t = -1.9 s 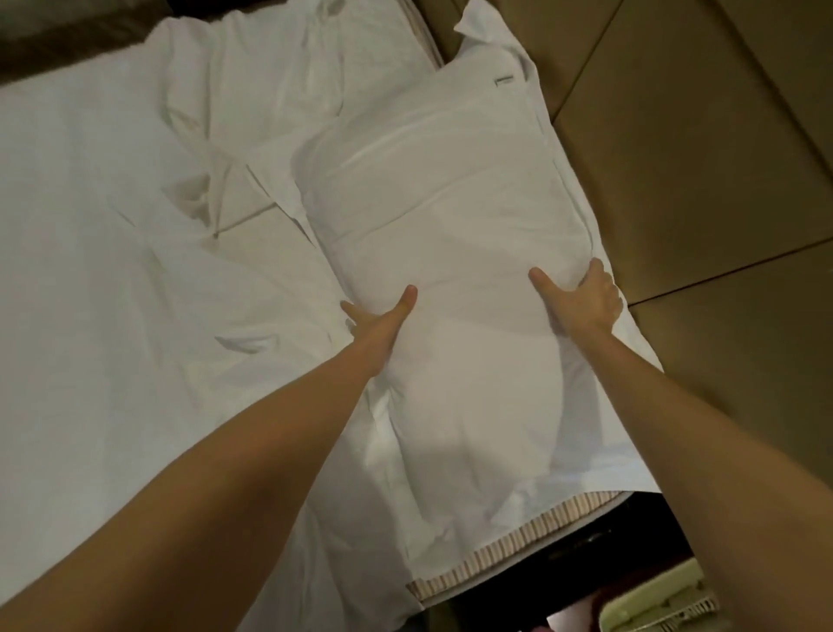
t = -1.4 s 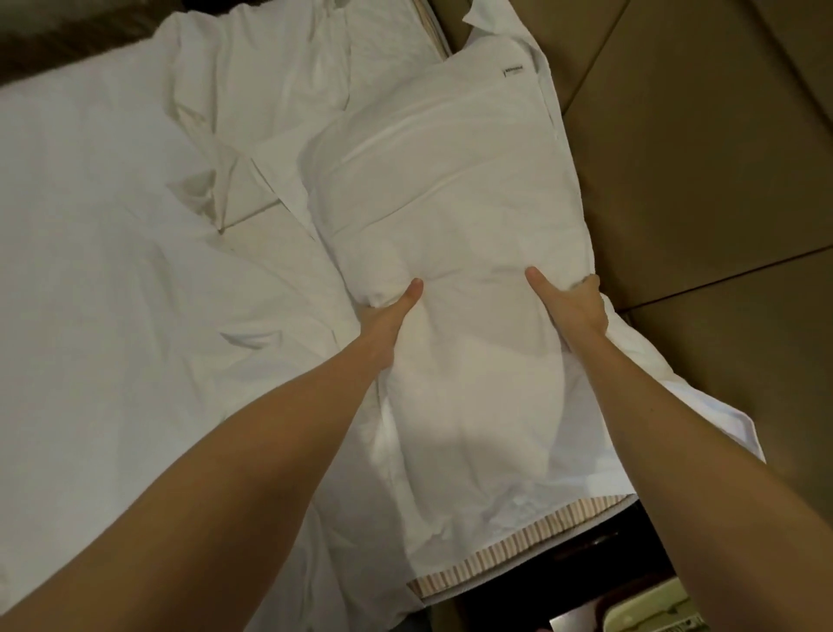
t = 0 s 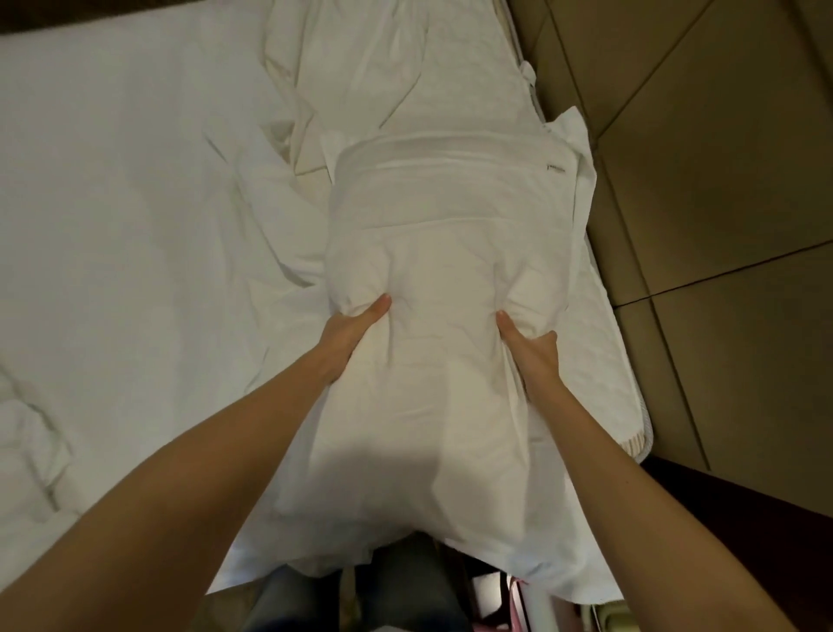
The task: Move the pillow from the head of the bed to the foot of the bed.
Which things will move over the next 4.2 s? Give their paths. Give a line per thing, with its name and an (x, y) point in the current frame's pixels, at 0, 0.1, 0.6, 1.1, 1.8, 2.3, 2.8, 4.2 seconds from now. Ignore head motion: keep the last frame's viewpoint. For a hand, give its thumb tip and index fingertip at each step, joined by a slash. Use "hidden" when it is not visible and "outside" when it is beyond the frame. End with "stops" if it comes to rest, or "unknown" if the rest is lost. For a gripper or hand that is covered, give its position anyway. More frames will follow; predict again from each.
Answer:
white pillow: (445, 345) (434, 366) (366, 446) (169, 627) outside outside outside outside
left hand: (389, 296)/(364, 308) (375, 310)/(347, 319) (273, 384)/(266, 383) outside/(3, 600) outside outside outside outside
right hand: (494, 306)/(535, 324) (483, 325)/(520, 339) (439, 390)/(470, 377) (207, 601)/(301, 498) outside outside outside outside

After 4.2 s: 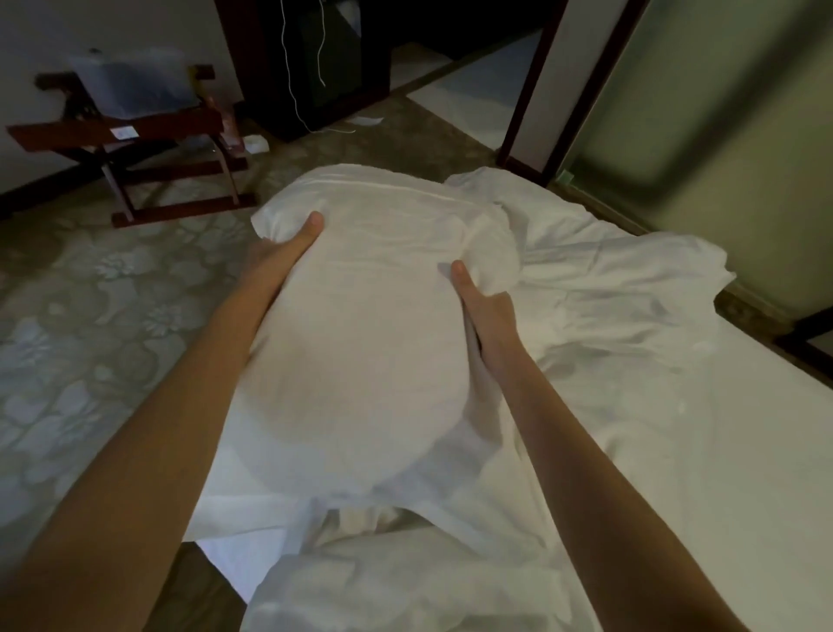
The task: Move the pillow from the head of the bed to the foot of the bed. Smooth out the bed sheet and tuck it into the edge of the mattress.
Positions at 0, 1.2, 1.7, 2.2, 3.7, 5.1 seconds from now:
white pillow: (371, 332) (334, 383) (334, 383) (334, 383) hidden hidden
white bed sheet: (761, 469) (761, 469) (761, 469) (761, 469) (761, 469) outside
left hand: (318, 205)/(273, 232) (326, 327)/(279, 316) (454, 373)/(421, 360) (693, 557)/(643, 543) outside outside
right hand: (448, 258)/(458, 277) (417, 341)/(437, 341) (515, 393)/(518, 407) (749, 601)/(743, 613) outside outside

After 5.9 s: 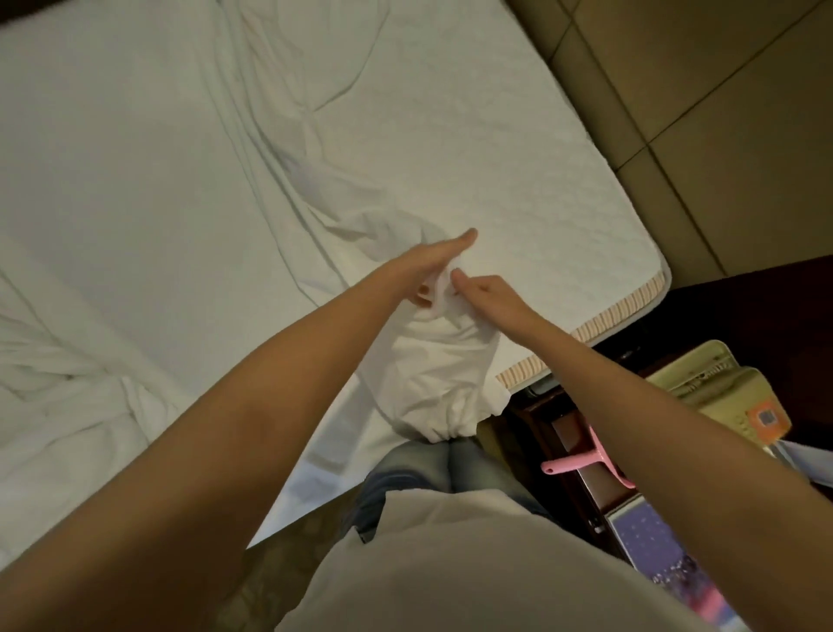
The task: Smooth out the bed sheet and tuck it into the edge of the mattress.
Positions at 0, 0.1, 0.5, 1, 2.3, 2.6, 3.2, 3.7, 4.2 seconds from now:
white bed sheet: (228, 235) (228, 233) (194, 251) (182, 260) (408, 175) (460, 157) (406, 161) (344, 155) (327, 187)
left hand: (463, 227)/(448, 259) (456, 254)/(453, 269) (404, 286)/(417, 303) (379, 282)/(384, 277) (659, 147)/(657, 156) (693, 171)/(673, 186) (596, 240)/(568, 233) (474, 233)/(453, 222) (514, 231)/(478, 228)
right hand: (448, 268)/(453, 308) (436, 278)/(423, 320) (477, 255)/(459, 280) (413, 342)/(431, 344) (707, 201)/(709, 220) (744, 224)/(733, 242) (609, 267)/(596, 272) (593, 296)/(574, 299) (558, 345)/(550, 350)

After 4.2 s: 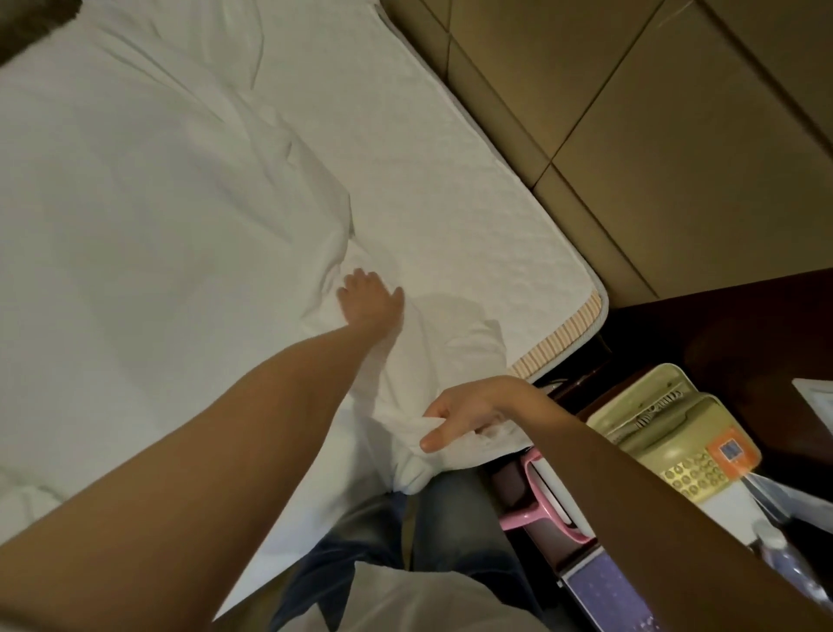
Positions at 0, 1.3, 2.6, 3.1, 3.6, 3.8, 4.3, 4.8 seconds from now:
white bed sheet: (182, 274) (126, 300) (389, 243) (403, 243) (366, 243) (380, 246) (342, 259) (412, 260)
left hand: (397, 288)/(363, 287) (336, 186)/(364, 222) (573, 246)/(559, 256) (577, 279)/(588, 287) (557, 257)/(522, 283) (583, 273)/(574, 305) (577, 316)/(546, 321) (641, 306)/(637, 327)
right hand: (416, 443)/(417, 442) (421, 310)/(424, 316) (610, 295)/(602, 297) (586, 302)/(576, 291) (567, 297)/(570, 301) (571, 302)/(566, 282) (682, 318)/(671, 320) (696, 319)/(702, 303)

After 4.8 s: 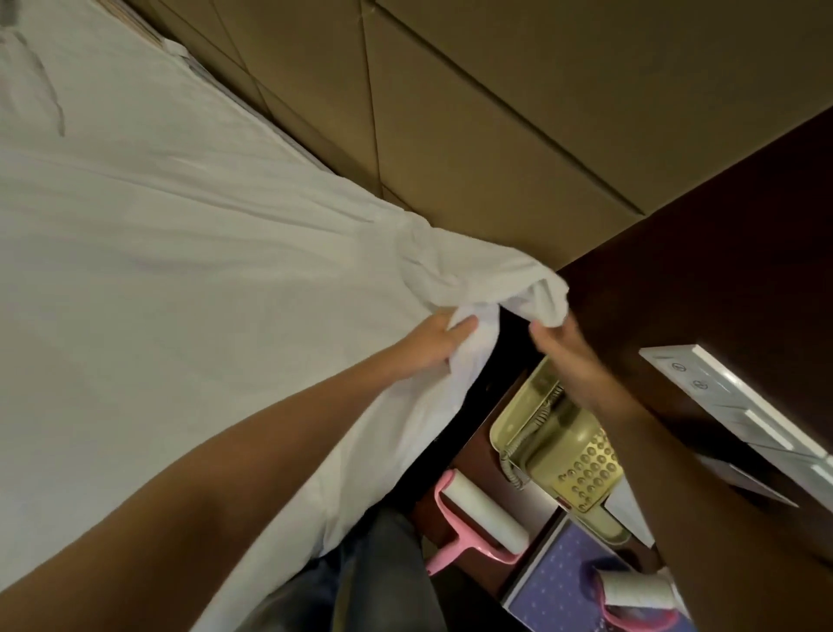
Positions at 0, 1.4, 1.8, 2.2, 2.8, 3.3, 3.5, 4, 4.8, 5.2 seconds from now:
white bed sheet: (208, 326) (279, 286) (293, 279) (282, 282) (225, 298) (243, 253) (250, 244) (260, 243) (235, 249) (215, 237)
left hand: (472, 315)/(475, 337) (447, 270)/(450, 255) (449, 251)/(452, 253) (438, 273)/(439, 255) (298, 211)/(297, 186) (221, 47)/(219, 49) (239, 74)/(250, 79) (296, 145)/(269, 115) (276, 181)/(282, 163) (227, 157)/(220, 133)
right hand: (525, 316)/(537, 295) (488, 318)/(507, 325) (445, 305)/(458, 302) (440, 290)/(451, 316) (327, 243)/(347, 227) (309, 209)/(323, 185) (316, 210)/(333, 185) (330, 216)/(341, 201) (325, 210)/(323, 195) (234, 174)/(241, 139)

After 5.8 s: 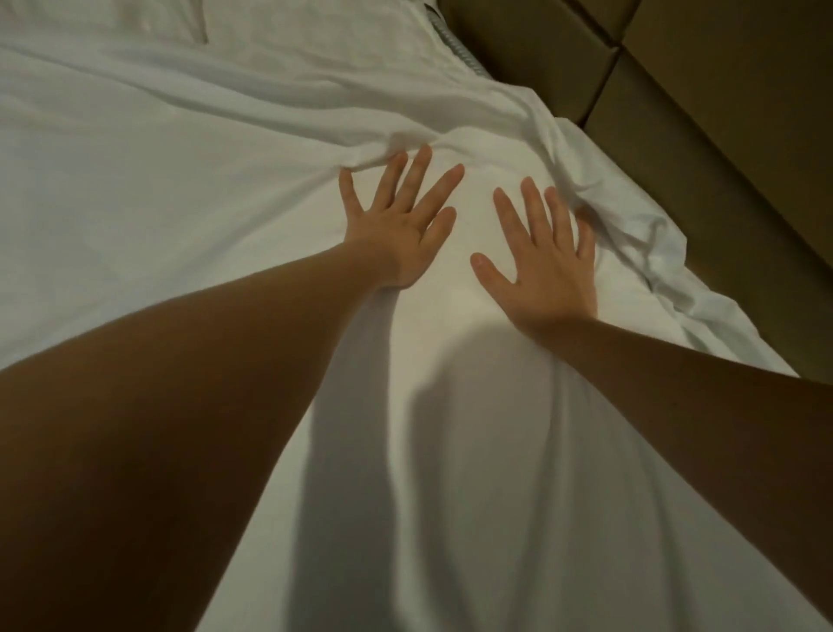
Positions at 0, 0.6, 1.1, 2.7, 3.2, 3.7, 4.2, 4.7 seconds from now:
white bed sheet: (364, 352) (282, 262) (238, 218) hidden hidden (373, 178) (338, 158) (347, 167)
left hand: (449, 206)/(453, 157) (324, 76)/(335, 38) (278, 11)/(245, 33) unknown
right hand: (476, 252)/(500, 187) (468, 223)/(498, 180) (405, 187)/(461, 140) (389, 158)/(447, 104) (452, 120)/(468, 59) (457, 109)/(482, 87) (456, 124)/(474, 70) (490, 127)/(507, 102)

